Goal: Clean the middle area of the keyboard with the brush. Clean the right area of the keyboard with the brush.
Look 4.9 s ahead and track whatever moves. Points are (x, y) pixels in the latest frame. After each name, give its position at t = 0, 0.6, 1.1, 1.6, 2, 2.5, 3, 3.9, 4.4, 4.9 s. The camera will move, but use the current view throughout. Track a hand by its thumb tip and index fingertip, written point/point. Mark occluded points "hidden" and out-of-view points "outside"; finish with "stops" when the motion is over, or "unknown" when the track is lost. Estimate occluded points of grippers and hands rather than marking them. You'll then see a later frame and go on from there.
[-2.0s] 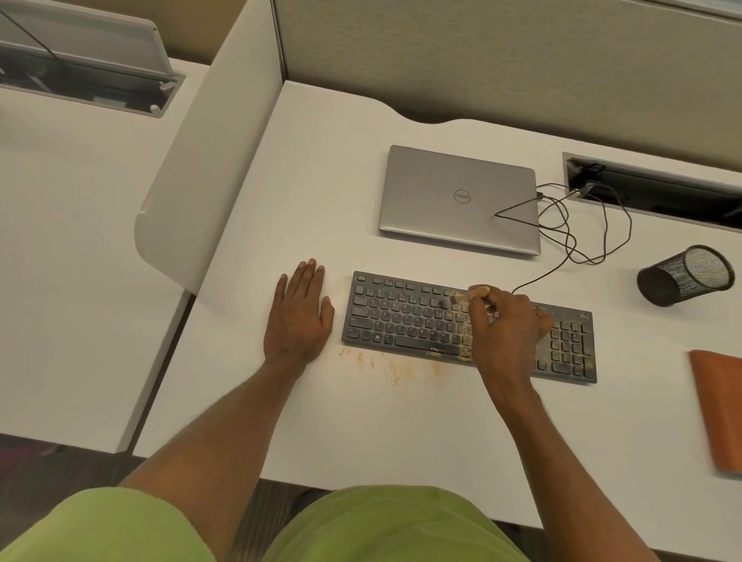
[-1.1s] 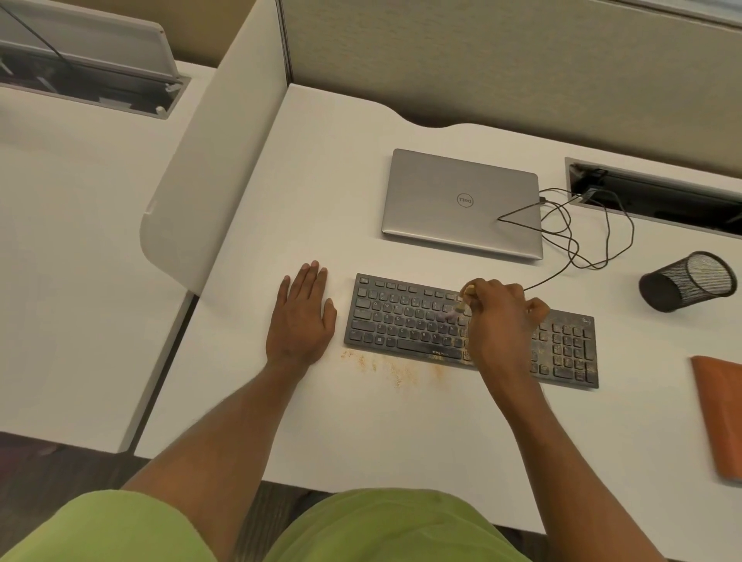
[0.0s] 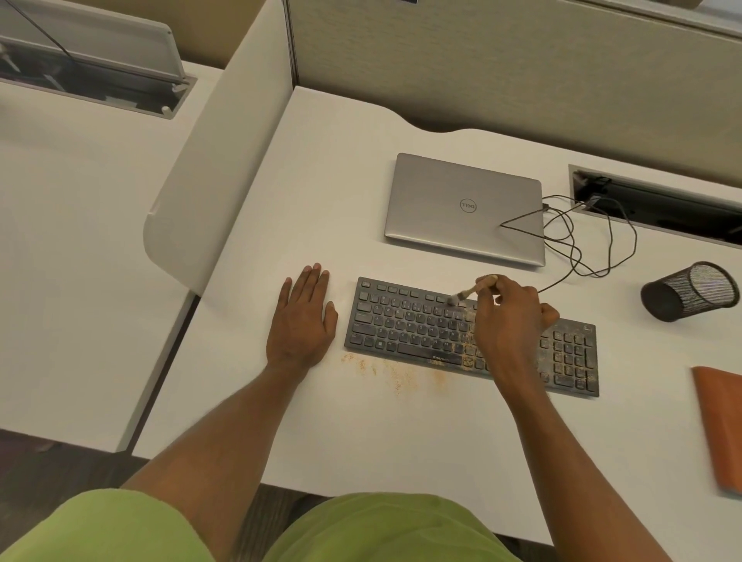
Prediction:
small wooden-handled brush: (472, 290) (480, 289) (483, 284) (484, 278) (480, 284) (466, 282) (478, 303) (478, 303) (486, 308) (488, 310)
right hand: (491, 285)/(477, 289) (498, 279)/(481, 292) (508, 265)/(494, 285) (508, 265)/(493, 282) (503, 272)/(490, 285) (484, 273)/(472, 282) (498, 283)/(484, 298) (496, 294)/(480, 298) (507, 292)/(494, 303) (502, 302)/(489, 310)

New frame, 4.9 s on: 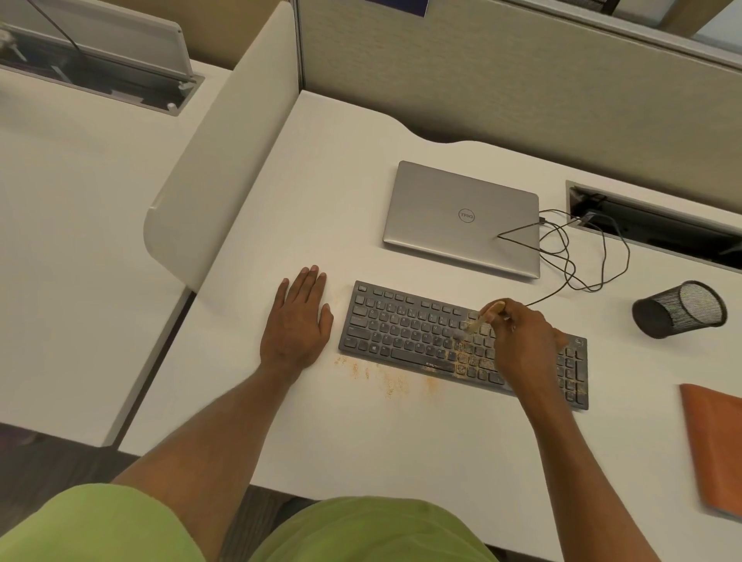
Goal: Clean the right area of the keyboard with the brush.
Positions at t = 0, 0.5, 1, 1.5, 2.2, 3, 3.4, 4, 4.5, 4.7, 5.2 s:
small wooden-handled brush: (482, 319) (473, 322) (469, 319) (469, 324) (455, 318) (471, 333) (469, 341) (464, 348) (454, 338) (446, 350) (435, 347)
right hand: (496, 312)/(483, 319) (489, 313)/(477, 319) (484, 312)/(472, 318) (484, 316)/(470, 327) (466, 318)/(452, 320) (487, 327)/(471, 343) (486, 334)/(473, 350) (478, 338)/(466, 352) (466, 333)/(455, 339) (458, 343)/(446, 354) (449, 343)/(436, 343)

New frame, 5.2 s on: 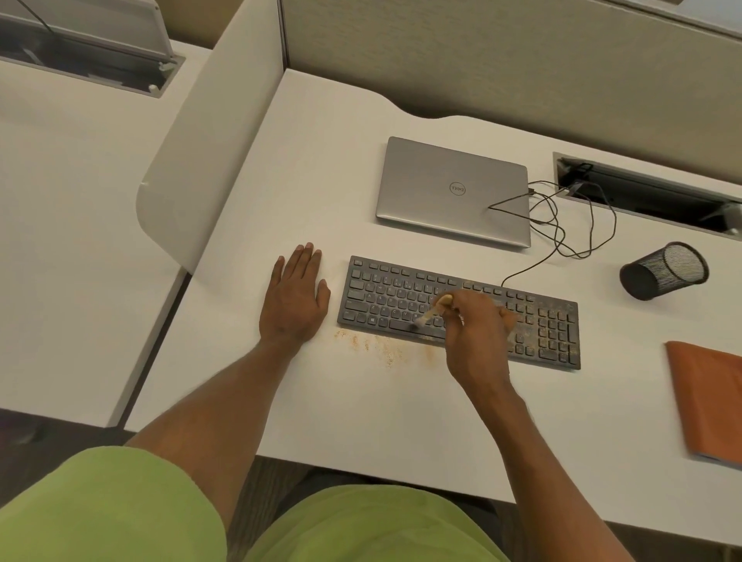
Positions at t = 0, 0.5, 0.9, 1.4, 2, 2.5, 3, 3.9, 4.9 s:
small wooden-handled brush: (432, 312) (442, 306) (458, 314) (444, 320) (472, 329) (494, 331) (483, 320) (479, 320) (471, 317)
right hand: (446, 307)/(433, 308) (453, 303)/(442, 305) (470, 317)/(456, 316) (453, 311)/(445, 326) (486, 322)/(473, 335) (513, 320)/(499, 336) (502, 308)/(489, 324) (492, 323)/(483, 325) (481, 310)/(472, 321)

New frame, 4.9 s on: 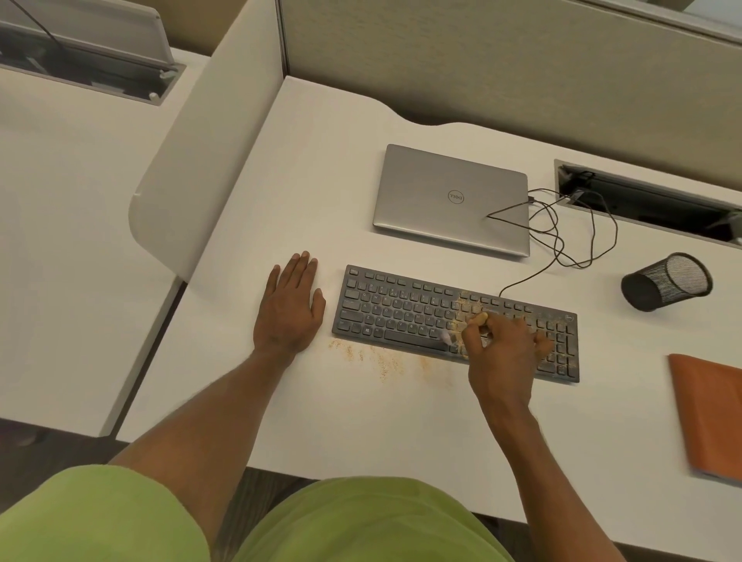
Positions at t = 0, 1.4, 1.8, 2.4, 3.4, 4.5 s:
small wooden-handled brush: (466, 329) (476, 331) (475, 339) (478, 324) (468, 304) (475, 295)
right hand: (477, 322)/(467, 333) (487, 327)/(474, 338) (488, 334)/(477, 345) (488, 332)/(472, 329) (482, 297)/(472, 300) (487, 293)/(477, 291)

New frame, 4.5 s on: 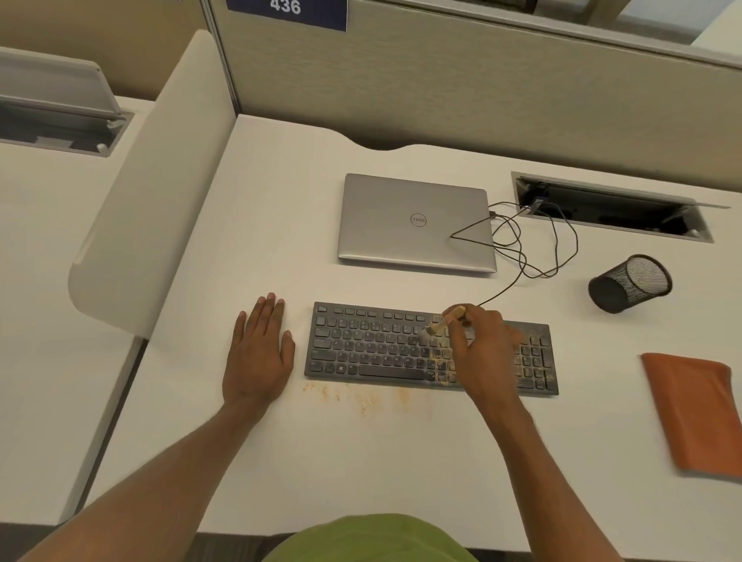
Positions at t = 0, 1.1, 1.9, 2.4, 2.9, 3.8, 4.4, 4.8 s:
small wooden-handled brush: (442, 323) (450, 320) (444, 305) (469, 304) (471, 300) (459, 303) (461, 315) (462, 325)
right hand: (454, 320)/(443, 320) (464, 316)/(448, 320) (460, 300)/(443, 301) (487, 304)/(468, 307) (489, 289)/(474, 303) (480, 292)/(466, 305) (478, 307)/(465, 322) (476, 318)/(465, 333)

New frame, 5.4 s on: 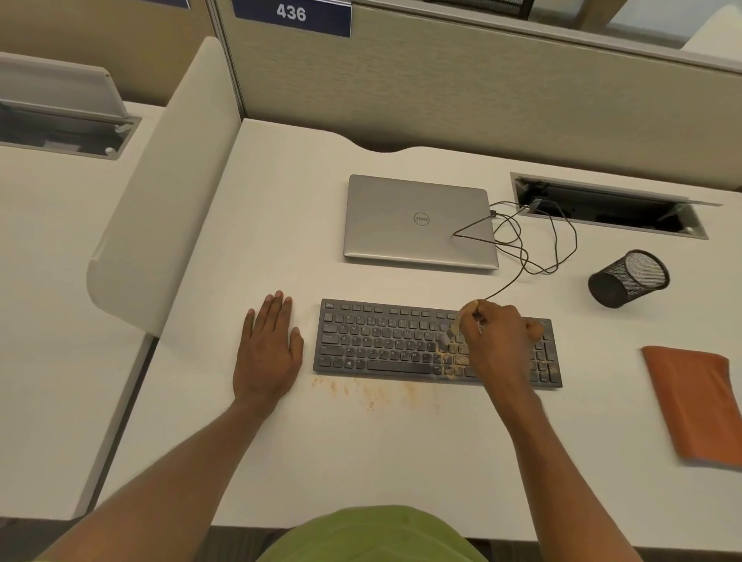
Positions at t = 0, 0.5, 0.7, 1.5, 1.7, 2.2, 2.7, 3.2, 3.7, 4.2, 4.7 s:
small wooden-handled brush: (460, 319) (466, 311) (445, 311) (466, 320) (466, 330) (458, 328) (447, 323) (452, 323) (454, 331) (453, 340) (459, 340)
right hand: (475, 310)/(463, 325) (488, 315)/(466, 314) (461, 304)/(447, 308) (481, 316)/(467, 323) (480, 317)/(468, 337) (472, 316)/(461, 329) (459, 318)/(446, 322) (465, 314)/(452, 320) (471, 333)/(454, 334) (471, 337)/(455, 340) (476, 336)/(463, 343)

